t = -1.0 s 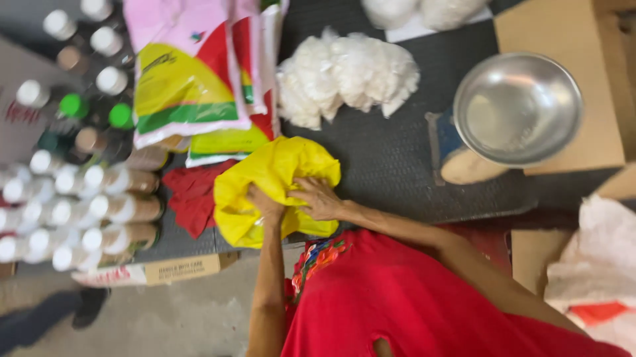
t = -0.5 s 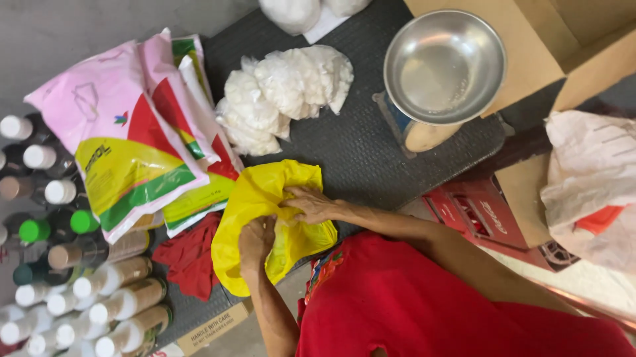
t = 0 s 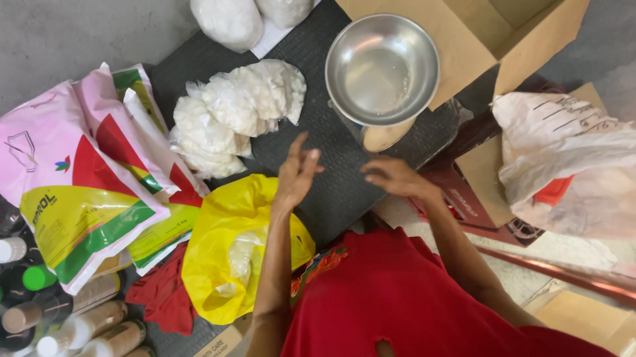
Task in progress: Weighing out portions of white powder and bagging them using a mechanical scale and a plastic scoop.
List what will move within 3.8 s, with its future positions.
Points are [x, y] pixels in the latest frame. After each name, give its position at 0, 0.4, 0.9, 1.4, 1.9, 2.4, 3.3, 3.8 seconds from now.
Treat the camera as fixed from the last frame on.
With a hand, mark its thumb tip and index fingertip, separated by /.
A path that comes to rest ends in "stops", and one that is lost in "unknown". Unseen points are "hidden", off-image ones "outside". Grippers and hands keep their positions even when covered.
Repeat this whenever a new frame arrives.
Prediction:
steel weighing bowl: [383, 69] [363, 90] [437, 161] [550, 243] [604, 245] [613, 233] [425, 86] [428, 67]
left hand: [316, 153]/[305, 135] [355, 121]/[333, 104] [429, 168]/[427, 149] [578, 235]/[588, 217] outside outside [426, 123]/[401, 110] [416, 102]/[395, 87]
right hand: [368, 181]/[363, 172] [445, 114]/[437, 107] [538, 171]/[518, 165] outside/[620, 278] outside outside [494, 132]/[496, 111] [491, 97]/[495, 74]

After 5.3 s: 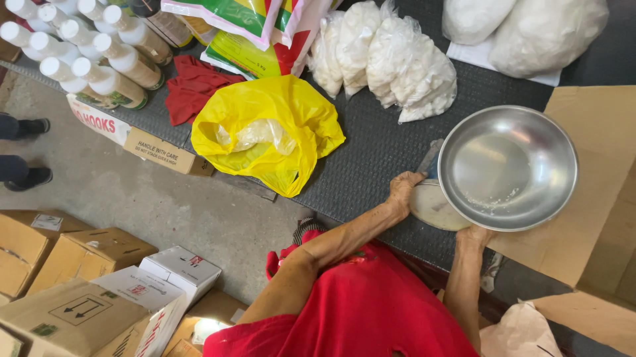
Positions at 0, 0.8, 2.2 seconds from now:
steel weighing bowl: [508, 168] [376, 74] [226, 101]
mechanical dial scale: [434, 198] [313, 137] [257, 153]
left hand: [425, 171]/[419, 179] [290, 109]/[289, 120] [262, 184]/[256, 180]
right hand: [496, 199]/[504, 195] [367, 120]/[375, 107] [365, 159]/[361, 153]

